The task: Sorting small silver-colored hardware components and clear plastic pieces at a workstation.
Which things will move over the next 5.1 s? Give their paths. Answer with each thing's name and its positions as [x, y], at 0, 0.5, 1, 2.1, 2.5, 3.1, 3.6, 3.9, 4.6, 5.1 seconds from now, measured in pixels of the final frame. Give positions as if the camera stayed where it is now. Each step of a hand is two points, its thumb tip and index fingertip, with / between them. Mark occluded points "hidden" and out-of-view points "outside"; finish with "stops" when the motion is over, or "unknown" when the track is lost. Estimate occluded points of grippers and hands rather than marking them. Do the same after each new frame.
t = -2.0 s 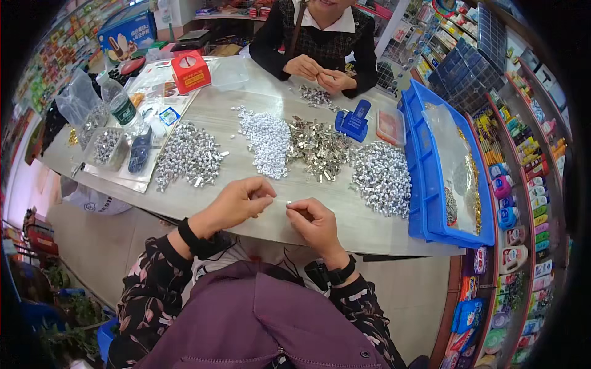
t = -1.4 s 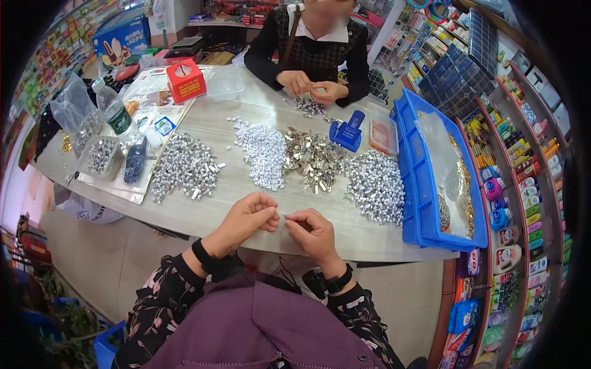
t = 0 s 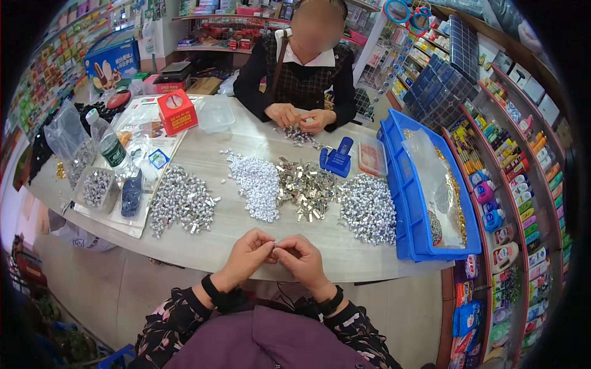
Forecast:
small silver metal clip: hidden hidden hidden hidden hidden hidden hidden hidden [303, 212] [294, 232]
left hand: [270, 244]/[272, 242] [268, 243]/[265, 239] [268, 242]/[268, 239] [244, 218]/[238, 210] [251, 216]/[245, 208] [248, 211]/[245, 208] [247, 229]/[246, 221] [264, 245]/[265, 245] [266, 241]/[269, 239] [261, 241]/[263, 241]
right hand: [279, 252]/[279, 245] [271, 248]/[272, 242] [274, 251]/[273, 247] [292, 220]/[297, 216] [292, 216]/[295, 214] [306, 210]/[308, 206] [301, 220]/[304, 216] [302, 218]/[308, 213] [308, 214]/[314, 214] [297, 232]/[298, 229]

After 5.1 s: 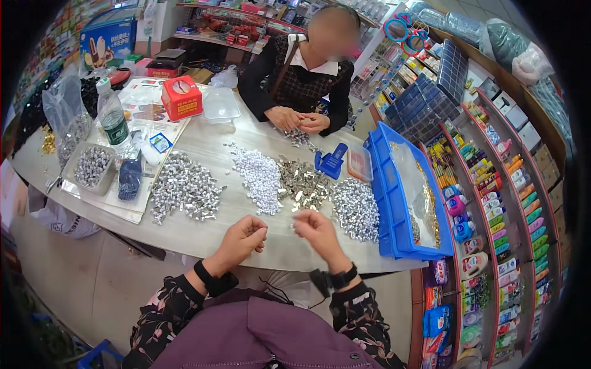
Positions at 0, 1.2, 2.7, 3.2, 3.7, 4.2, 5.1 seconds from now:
small silver metal clip: [293, 224] [271, 237] hidden hidden hidden hidden hidden
small silver metal clip: hidden [296, 207] [298, 210] [299, 215] [287, 230] [276, 234] hidden
left hand: [263, 231]/[264, 231] [264, 230]/[266, 232] [230, 206]/[227, 197] [254, 211]/[252, 208] [270, 225]/[270, 225] [268, 228]/[271, 229] [262, 225]/[258, 226]
right hand: [296, 224]/[296, 222] [277, 243]/[277, 238] [298, 216]/[301, 209] [301, 217]/[304, 214] [291, 236]/[290, 234] [281, 241]/[280, 237] [286, 225]/[282, 219]

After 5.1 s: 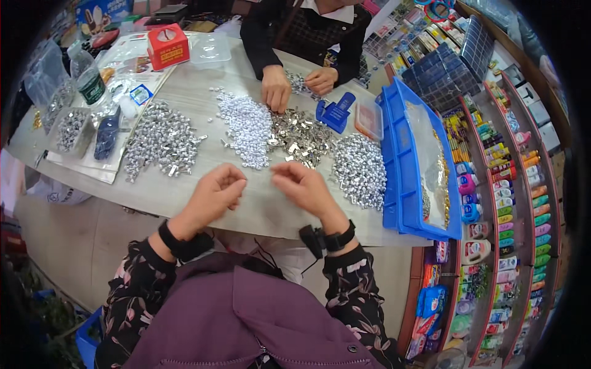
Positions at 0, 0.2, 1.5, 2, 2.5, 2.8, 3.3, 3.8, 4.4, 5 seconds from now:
small silver metal clip: hidden hidden hidden hidden hidden hidden [284, 157] [264, 190] [258, 195] [257, 190]
left hand: [245, 182]/[242, 184] [207, 166]/[203, 158] [212, 142]/[212, 138] [209, 143]/[207, 139] [226, 132]/[220, 127] [228, 132]/[222, 128] [231, 177]/[230, 174] [257, 187]/[259, 190] [255, 184]/[255, 187] [252, 184]/[254, 184]
right hand: [275, 183]/[271, 175] [279, 167]/[278, 158] [275, 165]/[278, 163] [276, 167]/[278, 164] [276, 167]/[277, 164] [277, 165]/[278, 163] [285, 162]/[286, 159] [269, 201]/[269, 195] [264, 202]/[263, 196] [262, 197]/[261, 192]

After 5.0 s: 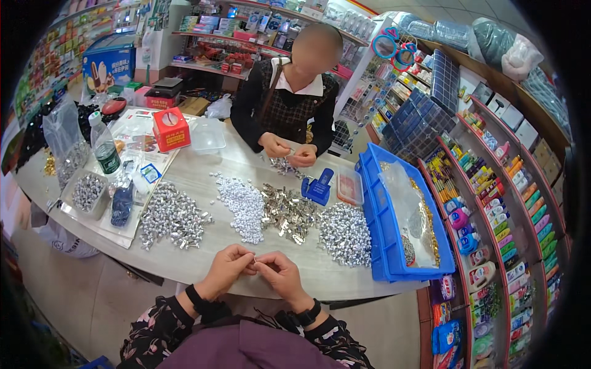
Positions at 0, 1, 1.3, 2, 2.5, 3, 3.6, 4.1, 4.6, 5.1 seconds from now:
small silver metal clip: hidden hidden hidden hidden hidden [284, 239] [258, 257] [258, 258] hidden hidden
left hand: [250, 255]/[252, 255] [258, 268]/[253, 261] [259, 266]/[254, 260] [206, 225]/[203, 220] [226, 223]/[224, 221] [244, 240]/[242, 239] [250, 253]/[254, 252] [253, 256]/[256, 255] [262, 265]/[261, 262] [213, 239]/[209, 232]
right hand: [259, 266]/[258, 262] [258, 270]/[257, 264] [258, 271]/[259, 263] [285, 245]/[284, 233] [284, 242]/[284, 239] [290, 236]/[291, 235] [265, 262]/[263, 258] [264, 265]/[263, 260] [266, 269]/[265, 262] [280, 246]/[281, 236]

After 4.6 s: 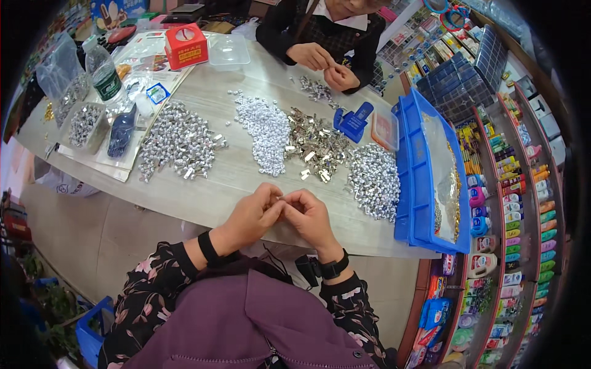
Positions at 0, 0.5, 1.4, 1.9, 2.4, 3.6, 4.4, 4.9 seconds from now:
small silver metal clip: [305, 176] [306, 174] [308, 178] [286, 204] [281, 202] [272, 205] hidden hidden
left hand: [279, 203]/[279, 198] [225, 168]/[221, 159] [261, 178]/[260, 176] [277, 192]/[276, 190] [276, 194]/[276, 195] [279, 213]/[272, 201] [261, 195]/[259, 194] [290, 204]/[289, 196]
right hand: [283, 207]/[283, 198] [303, 182]/[305, 171] [308, 176]/[309, 172] [288, 210]/[288, 203] [286, 209]/[287, 204] [278, 212]/[279, 203] [291, 204]/[291, 191] [307, 191]/[309, 181]

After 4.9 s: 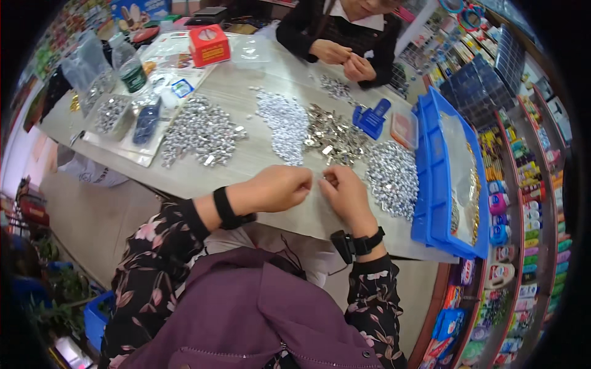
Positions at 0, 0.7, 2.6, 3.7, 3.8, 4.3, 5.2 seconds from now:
small silver metal clip: hidden [327, 176] hidden [298, 196] [298, 196] [295, 195] hidden
left hand: [304, 192]/[303, 185] [253, 105]/[252, 106] [285, 185]/[288, 184] [293, 192]/[294, 190] [293, 192]/[294, 191] [291, 188]/[292, 188] [269, 172]/[270, 171]
right hand: [322, 182]/[325, 172] [327, 180]/[328, 175] [498, 167]/[494, 170] [302, 205]/[301, 202] [302, 205]/[301, 202] [300, 201]/[299, 197] [294, 235]/[292, 225]

